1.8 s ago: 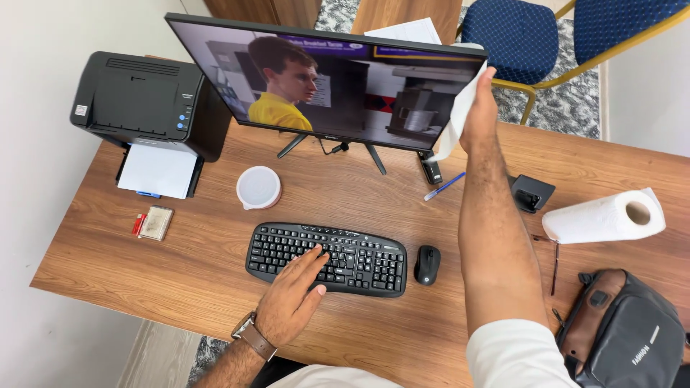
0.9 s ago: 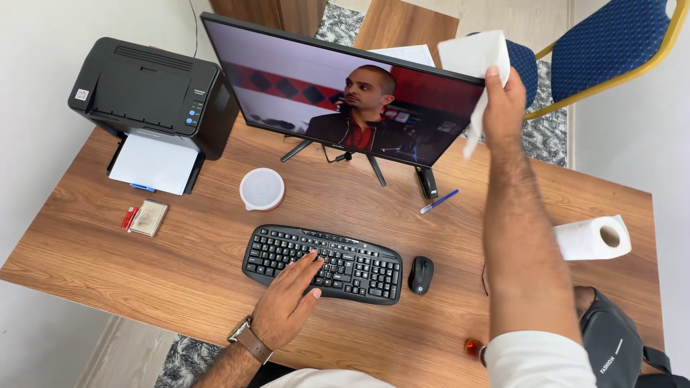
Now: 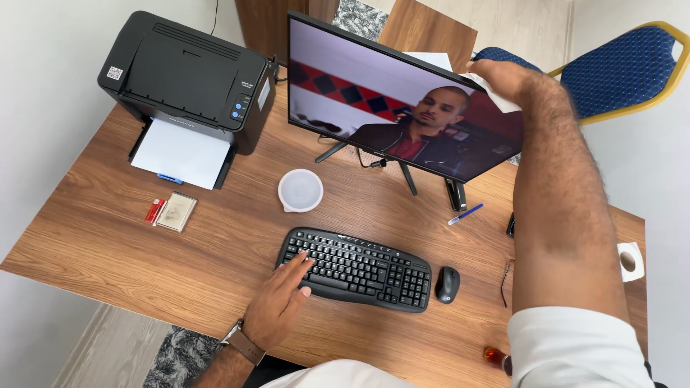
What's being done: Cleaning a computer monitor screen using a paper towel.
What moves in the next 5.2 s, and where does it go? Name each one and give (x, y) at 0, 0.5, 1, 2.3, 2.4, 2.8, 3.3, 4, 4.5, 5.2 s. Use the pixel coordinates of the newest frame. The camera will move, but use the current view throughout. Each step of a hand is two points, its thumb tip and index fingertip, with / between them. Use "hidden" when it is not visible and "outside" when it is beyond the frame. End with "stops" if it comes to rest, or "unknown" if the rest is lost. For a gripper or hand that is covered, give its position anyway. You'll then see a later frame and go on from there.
white paper towel sheet: (496, 95) (499, 93) (381, 52) (322, 45) (324, 60) (328, 87) (323, 83) (334, 78) (386, 30) (584, 138)
left hand: (304, 289)/(308, 259) (260, 281)/(266, 253) (260, 280)/(265, 252) (237, 278)/(246, 252) (236, 279)/(245, 252) (236, 278)/(244, 252) (236, 274)/(244, 249) (238, 275)/(243, 250) (248, 283)/(255, 255) (310, 288)/(321, 261)
right hand: (476, 64)/(489, 72) (465, 70)/(483, 77) (340, 25)/(356, 33) (308, 99)/(303, 79) (313, 110)/(302, 89) (296, 119)/(301, 103) (290, 111)/(297, 97) (303, 109)/(302, 92) (305, 39)/(313, 21) (569, 150)/(570, 138)

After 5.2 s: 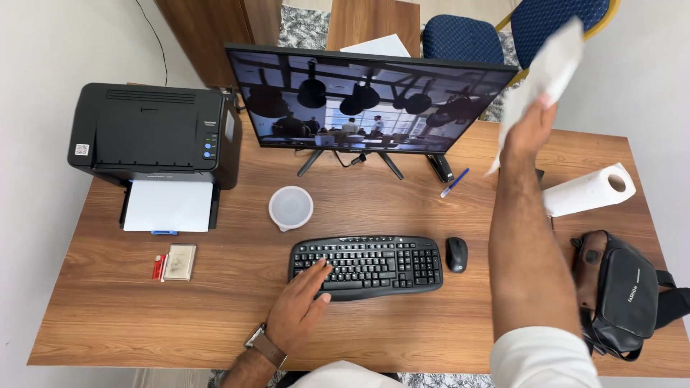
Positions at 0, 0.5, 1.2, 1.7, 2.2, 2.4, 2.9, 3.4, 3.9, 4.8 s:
white paper towel sheet: (542, 81) (457, 152) (414, 154) (409, 152) (426, 156) (418, 157) (391, 157) (383, 156) stops
left hand: (324, 294)/(327, 265) (351, 300)/(350, 270) (341, 294)/(337, 269) (341, 293)/(336, 270) (336, 297)/(331, 272) (336, 297)/(331, 272) (335, 295)/(330, 272) (334, 295)/(329, 272) stops
right hand: (532, 96)/(529, 84) (471, 157)/(461, 149) (443, 156)/(428, 139) (440, 153)/(424, 139) (453, 155)/(440, 148) (446, 155)/(434, 143) (427, 155)/(412, 143) (420, 155)/(405, 138) stops

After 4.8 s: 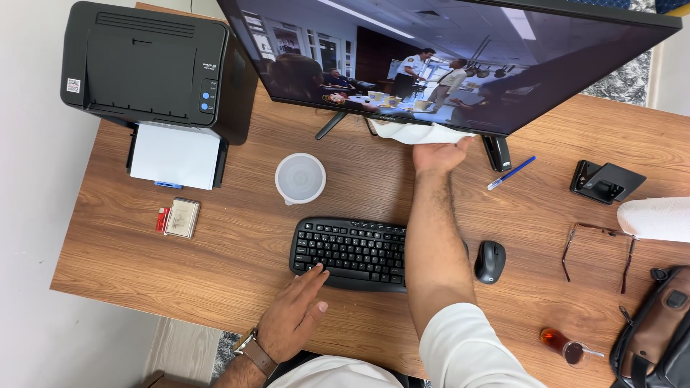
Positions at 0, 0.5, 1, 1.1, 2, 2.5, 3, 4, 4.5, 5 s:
white paper towel sheet: (420, 133) (432, 136) (414, 134) (424, 136) (426, 134) (423, 130) (421, 132) (387, 134) (393, 130) (386, 129)
left hand: (324, 303)/(323, 273) (321, 303)/(321, 272) (324, 303)/(323, 272) (325, 304)/(324, 273) (341, 236)/(333, 192) (335, 244)/(325, 201) (328, 250)/(319, 208) (317, 255)/(309, 215) stops
right hand: (471, 139)/(455, 111) (474, 142)/(461, 115) (463, 138)/(449, 113) (465, 139)/(452, 113) (470, 136)/(454, 109) (465, 134)/(452, 111) (455, 140)/(444, 126) (422, 144)/(408, 124) (423, 135)/(409, 111) (430, 131)/(415, 107)

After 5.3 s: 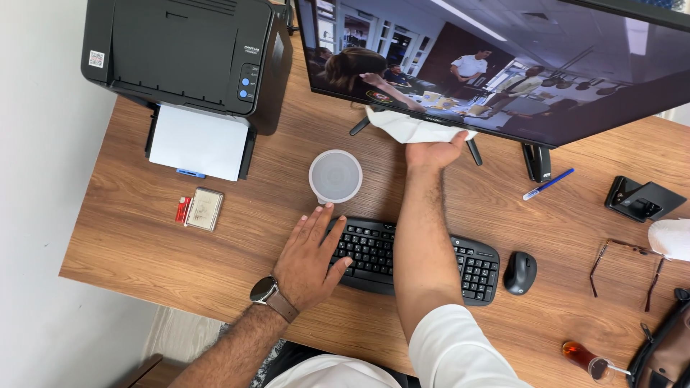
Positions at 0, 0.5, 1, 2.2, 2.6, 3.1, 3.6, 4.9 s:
white paper towel sheet: (417, 128) (423, 128) (423, 127) (420, 121) (422, 123) (424, 122) (417, 121) (401, 116)
right hand: (466, 132)/(451, 105) (472, 127)/(456, 104) (493, 143)/(470, 105) (487, 132)/(463, 97) (493, 137)/(466, 102) (488, 137)/(462, 102) (449, 123)/(443, 102) (457, 129)/(431, 101)

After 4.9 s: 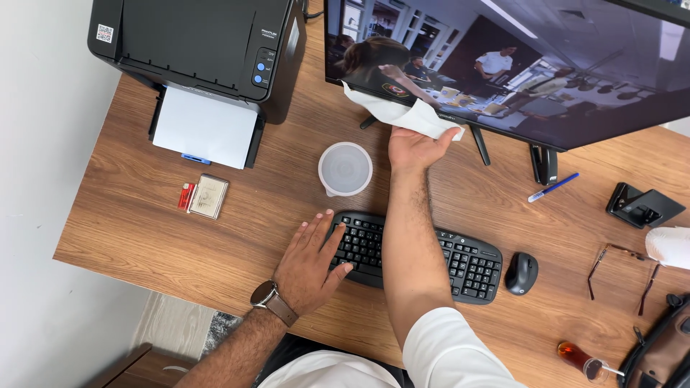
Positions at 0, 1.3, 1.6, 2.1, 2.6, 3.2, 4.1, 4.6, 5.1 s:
white paper towel sheet: (403, 114) (383, 105) (383, 105) (355, 94) (335, 82) (332, 86) (349, 89) (375, 96) (377, 96)
left hand: (349, 263)/(339, 223) (346, 261)/(335, 222) (344, 261)/(333, 221) (341, 261)/(329, 221) (335, 258)/(322, 219) (328, 256)/(315, 217) (332, 259)/(318, 220) (337, 261)/(323, 221) (339, 260)/(324, 221)
right hand: (459, 130)/(435, 100) (455, 118)/(422, 86) (455, 115)/(419, 86) (434, 108)/(399, 78) (419, 103)/(388, 73) (418, 107)/(383, 65) (431, 102)/(401, 69) (456, 106)/(430, 72) (449, 98)/(424, 74)

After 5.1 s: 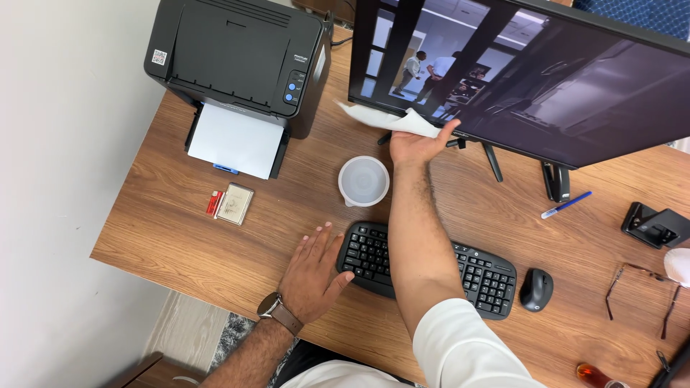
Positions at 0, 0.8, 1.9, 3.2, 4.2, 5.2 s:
white paper towel sheet: (392, 120) (408, 209) (500, 307) (467, 331) (482, 326) (479, 326)
left hand: (351, 273)/(338, 234) (368, 258)/(341, 216) (499, 318)/(494, 283) (456, 302)/(453, 305) (462, 322)/(452, 304) (460, 321)/(454, 318)
right hand: (460, 124)/(437, 101) (442, 224)/(422, 198) (491, 333)/(496, 286) (480, 325)/(467, 306) (515, 315)/(481, 294) (517, 317)/(478, 296)

